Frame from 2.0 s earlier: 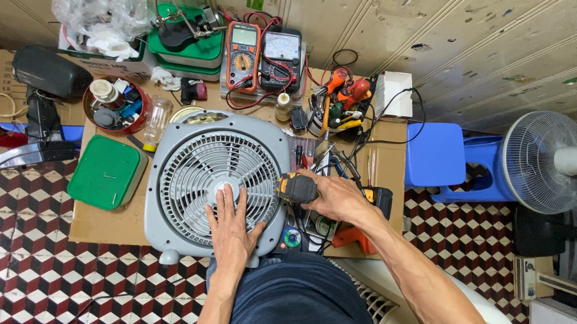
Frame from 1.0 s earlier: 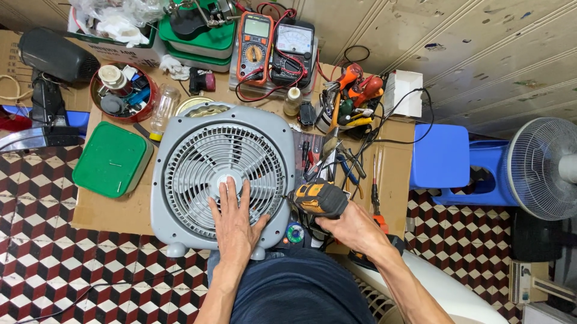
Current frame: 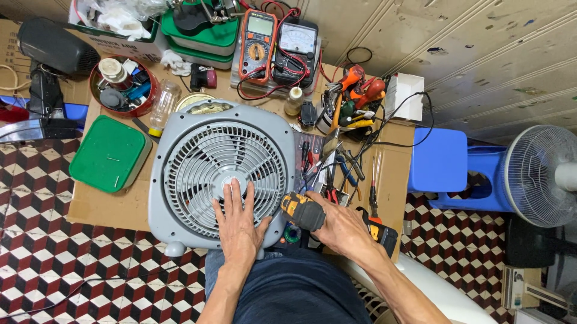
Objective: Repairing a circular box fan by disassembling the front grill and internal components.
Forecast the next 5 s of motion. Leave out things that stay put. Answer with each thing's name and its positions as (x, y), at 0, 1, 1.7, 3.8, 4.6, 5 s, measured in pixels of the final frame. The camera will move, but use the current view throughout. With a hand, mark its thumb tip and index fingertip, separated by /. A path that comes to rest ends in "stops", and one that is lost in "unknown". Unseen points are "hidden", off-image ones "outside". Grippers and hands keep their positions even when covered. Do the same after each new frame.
yellow and black cordless drill: (307, 212) (307, 208) (307, 206) (219, 295) (210, 306) (177, 296)
left hand: (269, 220)/(249, 183) (270, 221)/(249, 183) (268, 221)/(248, 185) (122, 204)/(137, 200) (132, 201)/(138, 202) (134, 197)/(143, 199)
right hand: (314, 228)/(308, 193) (322, 224)/(306, 193) (321, 223)/(304, 192) outside/(236, 309) (211, 322)/(222, 299) (187, 296)/(198, 270)

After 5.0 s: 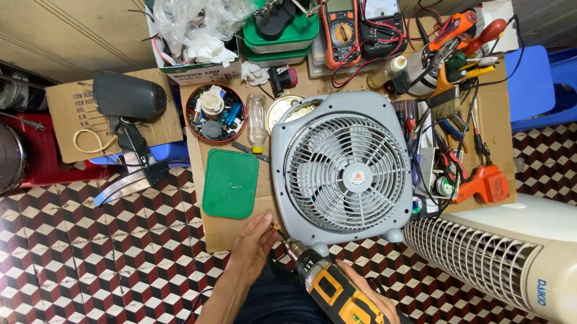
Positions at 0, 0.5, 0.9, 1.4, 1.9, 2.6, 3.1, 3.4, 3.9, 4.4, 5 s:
yellow and black cordless drill: (335, 290) (318, 295) (468, 290) outside (502, 148) (516, 180) stops
round grey fan grille: (352, 176) (352, 176) (352, 176) (352, 176) (352, 176) (354, 168) (355, 167) (353, 167) (342, 163) (345, 163) (347, 162)
left hand: (268, 216)/(271, 215) (249, 207)/(257, 206) (320, 164)/(326, 165) (339, 119)/(340, 123) (241, 221)/(246, 219) (288, 201)/(284, 204) (291, 199)/(285, 203) (288, 201)/(282, 204) (284, 203)/(280, 208) (289, 197)/(282, 204) (290, 202)/(283, 209)
right hand: (350, 288)/(344, 262) (326, 278)/(327, 251) (387, 264)/(393, 249) (516, 230)/(506, 219) (476, 141)/(464, 142) (317, 198)/(326, 176) (317, 206)/(330, 173) (318, 172)/(310, 158) (313, 170)/(292, 168) (320, 161)/(300, 164) (319, 150)/(300, 151)

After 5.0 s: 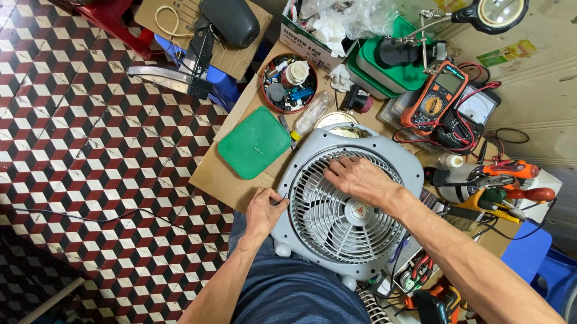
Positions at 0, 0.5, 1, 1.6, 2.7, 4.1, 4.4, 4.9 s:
small black headlamp: (436, 176) (436, 176) (436, 176) (436, 176) (436, 176) (307, 232) (286, 223) (293, 210)
left hand: (288, 201)/(277, 202) (287, 203)/(278, 205) (287, 204)/(278, 206) (288, 204)/(278, 205) (274, 188)/(272, 186) (306, 252)/(304, 204) (304, 236)/(282, 213) (305, 225)/(298, 202)
right hand: (347, 182)/(333, 170) (350, 185)/(332, 173) (355, 191)/(340, 177) (330, 220)/(333, 203) (432, 199)/(444, 196) (302, 241)/(319, 214) (299, 239)/(305, 211) (324, 203)/(306, 193)

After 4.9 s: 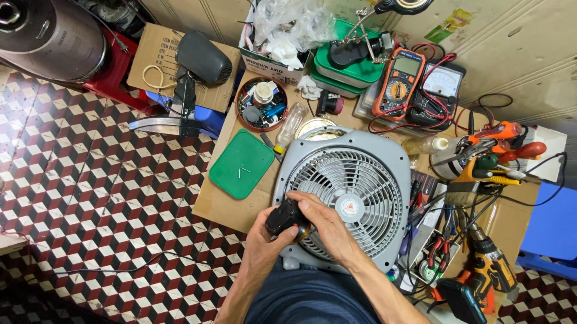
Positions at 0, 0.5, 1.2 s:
small black headlamp: (285, 218) (257, 188) (272, 178)
left hand: (294, 230)/(286, 209) (270, 195)/(257, 178) (284, 188)/(268, 167)
right hand: (303, 205)/(288, 199) (356, 205)/(346, 199) (316, 221)/(321, 201)

